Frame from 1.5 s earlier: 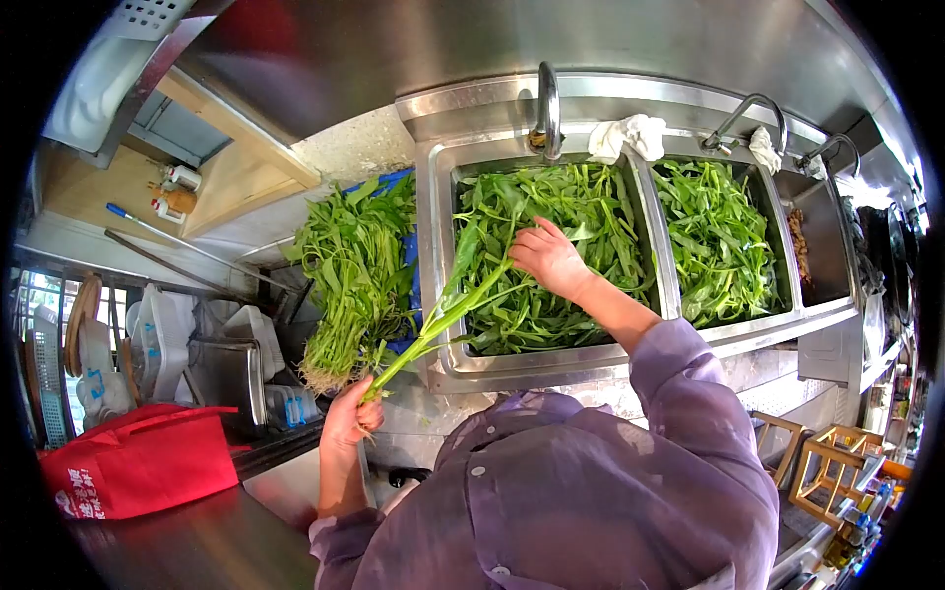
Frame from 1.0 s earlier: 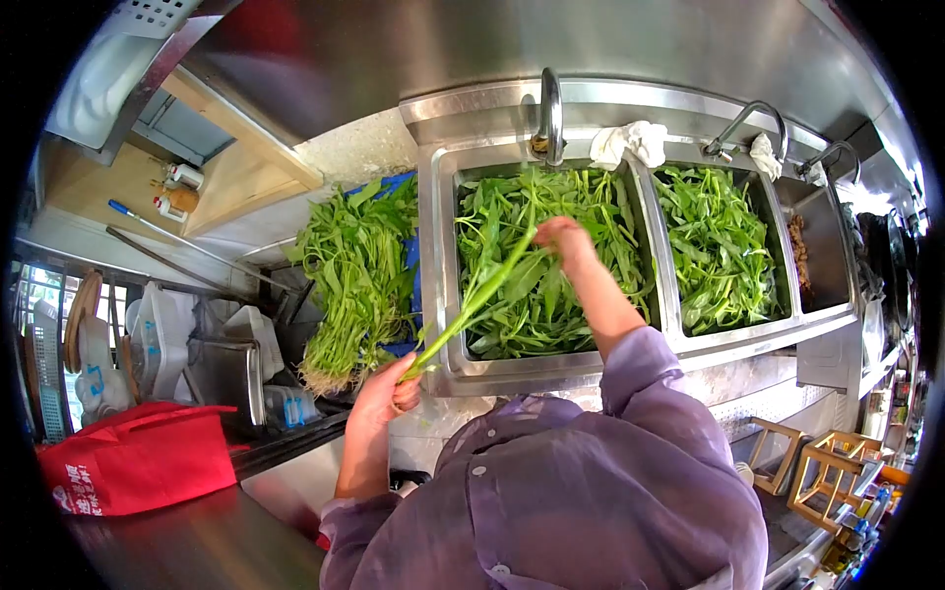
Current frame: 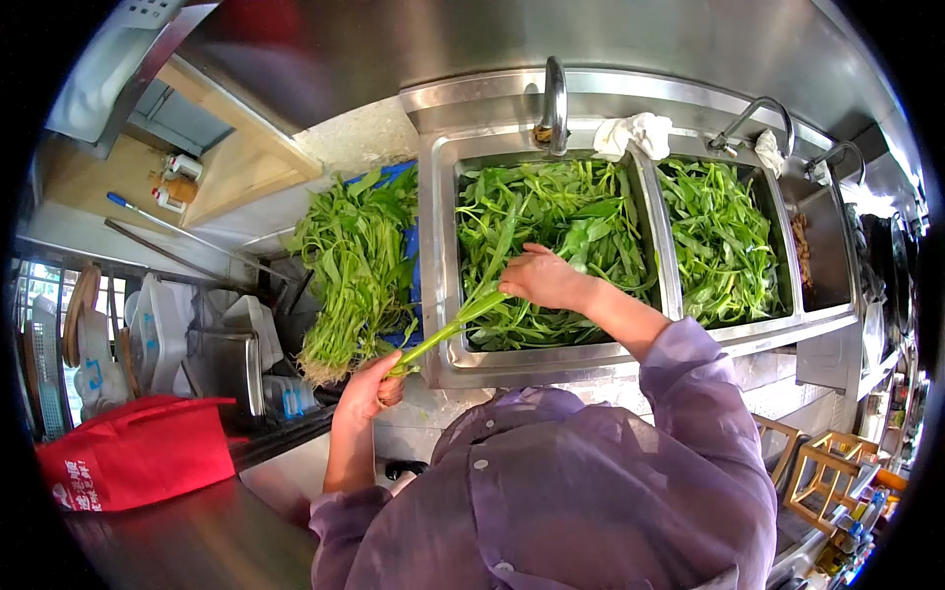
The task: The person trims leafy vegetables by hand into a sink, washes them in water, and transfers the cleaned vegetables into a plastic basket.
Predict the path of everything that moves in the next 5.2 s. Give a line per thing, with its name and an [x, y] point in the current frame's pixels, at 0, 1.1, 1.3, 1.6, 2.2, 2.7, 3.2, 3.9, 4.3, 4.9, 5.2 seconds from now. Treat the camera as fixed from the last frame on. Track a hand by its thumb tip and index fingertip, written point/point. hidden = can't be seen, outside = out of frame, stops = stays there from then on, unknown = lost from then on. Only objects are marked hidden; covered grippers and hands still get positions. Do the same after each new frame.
long leafy stalk with roots: [458, 320] [464, 319] [466, 319] [458, 330] [458, 322] [438, 446] [525, 582] hidden hidden hidden hidden
leafy water spinach stalk: hidden hidden hidden hidden hidden hidden hidden hidden hidden [374, 313] [346, 301]
batch of trimmed leafy greens: [552, 251] [552, 251] [552, 251] [552, 251] [552, 251] [544, 244] [535, 223] [538, 247] [543, 238] [542, 251] [548, 250]
left hand: [393, 353]/[388, 375] [424, 337]/[429, 362] [429, 333]/[435, 357] [436, 327]/[433, 353] [453, 315]/[456, 334] [427, 443]/[440, 450] [519, 586]/[527, 581] [498, 568]/[499, 563] [419, 429]/[412, 428] [376, 352]/[370, 352] [332, 352]/[346, 354]
right hand: [508, 289]/[510, 286] [508, 282]/[509, 279] [553, 233]/[562, 226] [495, 316]/[492, 306] [484, 287]/[480, 308] [540, 300]/[555, 255] [570, 284]/[573, 275] [561, 296]/[584, 252] [533, 297]/[543, 271] [546, 288]/[548, 270] [473, 270]/[469, 258]

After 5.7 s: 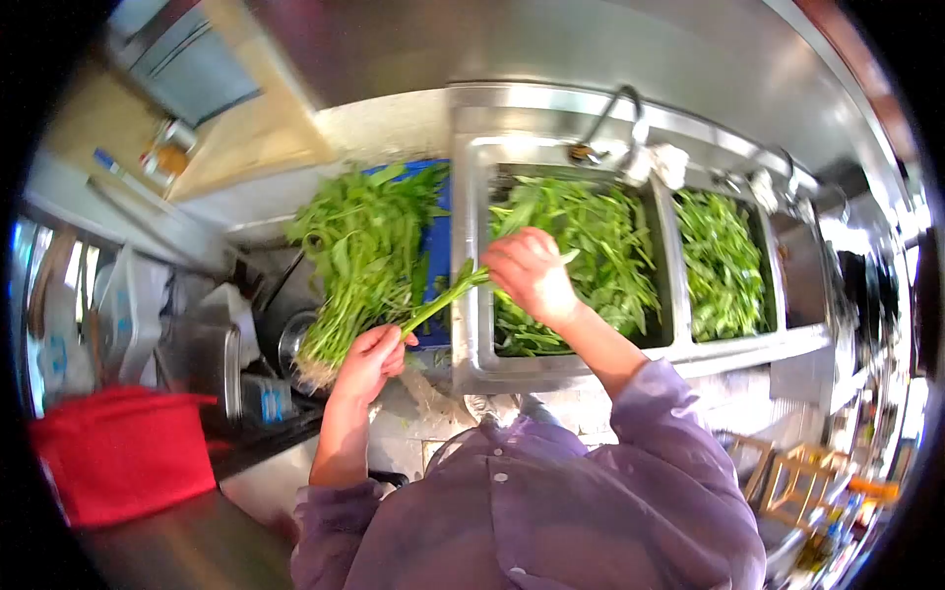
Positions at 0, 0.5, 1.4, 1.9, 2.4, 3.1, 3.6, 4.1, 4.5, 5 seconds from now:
leafy water spinach stalk: [455, 291] [553, 273] [545, 288] [539, 304] [397, 352] hidden hidden hidden hidden hidden
left hand: [396, 328]/[411, 343] [500, 297]/[511, 316] [524, 294]/[534, 311] [527, 300]/[540, 317] [405, 357]/[404, 360] [424, 310]/[418, 294] [323, 331]/[310, 322] [361, 301]/[345, 283] [567, 310]/[577, 260] [545, 271]/[544, 260]
right hand: [501, 274]/[494, 257] [618, 239]/[610, 233] [596, 244]/[597, 246] [562, 276]/[557, 276] [518, 324]/[508, 284] [546, 292]/[552, 268] [551, 294]/[554, 280] [576, 288]/[607, 270] [582, 282]/[599, 242] [596, 281]/[603, 264]

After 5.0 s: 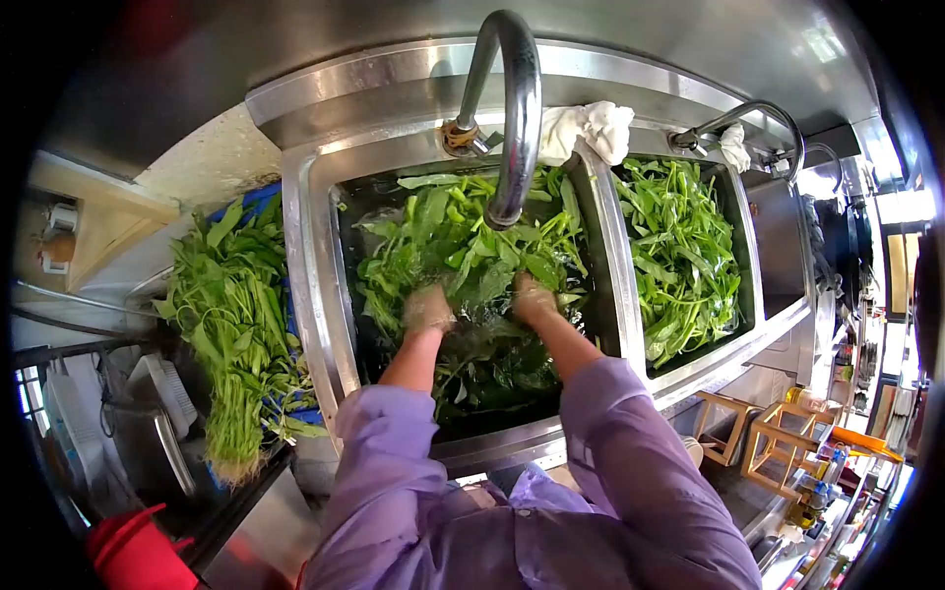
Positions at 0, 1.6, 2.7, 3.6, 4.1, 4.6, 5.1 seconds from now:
batch of trimmed leafy greens: [470, 273] [465, 297] [484, 291] [469, 285] stops
left hand: [443, 303]/[441, 285] [442, 324]/[439, 308] [467, 380]/[451, 354] [476, 378]/[466, 369] [419, 413]/[407, 392] [201, 489]/[190, 481] [205, 510]/[195, 505]
right hand: [515, 303]/[523, 275] [517, 312]/[519, 302] [551, 352]/[557, 339] [643, 313]/[646, 310] [641, 290]/[638, 283] [637, 232]/[644, 190] [120, 396]/[125, 388]

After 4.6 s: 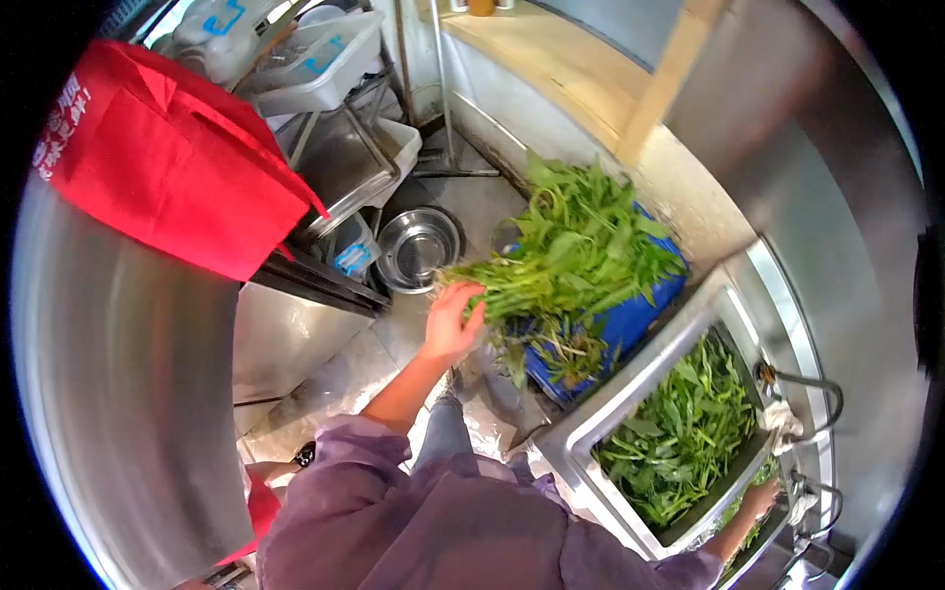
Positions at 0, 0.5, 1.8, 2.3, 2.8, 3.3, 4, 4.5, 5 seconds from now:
white perforated plastic basket: [390, 156] [390, 156] [390, 136] [399, 137] [400, 146] [430, 140] [465, 120] [462, 108] [471, 148]
left hand: [480, 306]/[480, 289] [364, 278]/[358, 262] [339, 313]/[336, 312] [374, 309]/[373, 312] [393, 196]/[401, 196] [393, 201]/[401, 200] [357, 203]/[368, 203] [371, 214]/[383, 219] [365, 224]/[394, 220]
right hand: [759, 484]/[779, 472] [463, 146]/[471, 151] [398, 128]/[409, 132] [414, 125]/[423, 131] [421, 133]/[427, 136] [464, 94]/[475, 101] [513, 68]/[522, 72] [514, 68]/[523, 73] [586, 168]/[581, 177]

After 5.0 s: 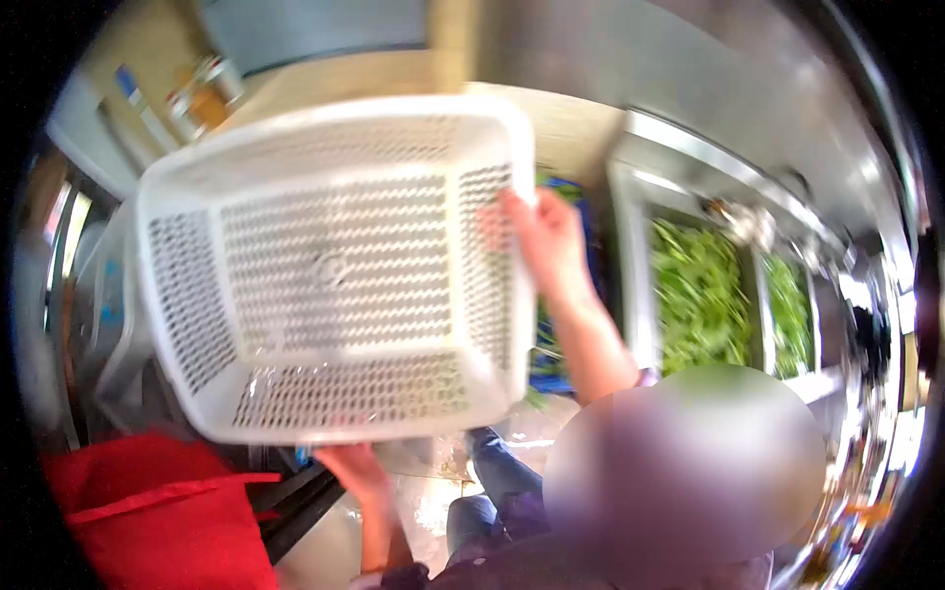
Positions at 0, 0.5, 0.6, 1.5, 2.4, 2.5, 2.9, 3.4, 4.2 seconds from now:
white perforated plastic basket: [334, 271] [695, 397] [739, 393] [704, 351] [760, 296] [740, 296] [687, 311] [748, 357] [791, 336]
left hand: [317, 450]/[332, 413] [633, 529]/[605, 490] [678, 511]/[657, 472] [706, 440]/[673, 440] [753, 331]/[769, 296] [740, 344]/[762, 315] [708, 390]/[696, 389] [781, 427]/[771, 428] [793, 398]/[787, 399]
right hand: [506, 197]/[501, 210] [771, 403]/[753, 398] [794, 398]/[772, 400] [794, 362]/[807, 342] [788, 342]/[781, 323] [791, 340]/[786, 322] [800, 319]/[802, 303] [751, 328]/[750, 311] [845, 297]/[841, 280]

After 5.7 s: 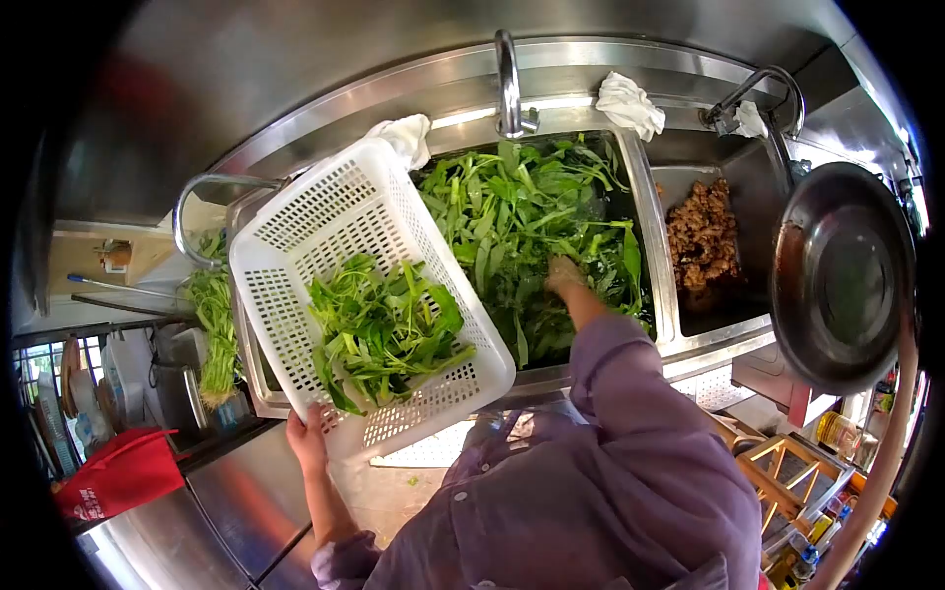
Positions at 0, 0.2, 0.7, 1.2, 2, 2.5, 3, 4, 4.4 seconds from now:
white perforated plastic basket: [369, 301] [365, 301] [353, 324] [356, 313] [360, 294] [358, 298] [353, 318] [362, 293] [361, 295]
handful of leafy greens: hidden [551, 251] [529, 222] [364, 323] [364, 323] [364, 323] hidden hidden hidden
handful of leafy greens: hidden hidden hidden hidden [543, 265] [565, 230] [372, 281] [365, 318] [365, 318]
handful of leafy greens: hidden hidden hidden hidden hidden hidden hidden [541, 294] [564, 278]
left hand: [312, 404]/[314, 402] [309, 399]/[311, 397] [306, 401]/[305, 397] [305, 399]/[305, 392] [301, 396]/[300, 387] stops
right hand: [544, 282]/[549, 257] [555, 258]/[565, 234] [488, 281]/[499, 216] [361, 329]/[368, 287] [533, 267]/[535, 257] [556, 237]/[557, 206] [278, 368]/[274, 277] [525, 301]/[534, 287] [559, 257]/[557, 234]

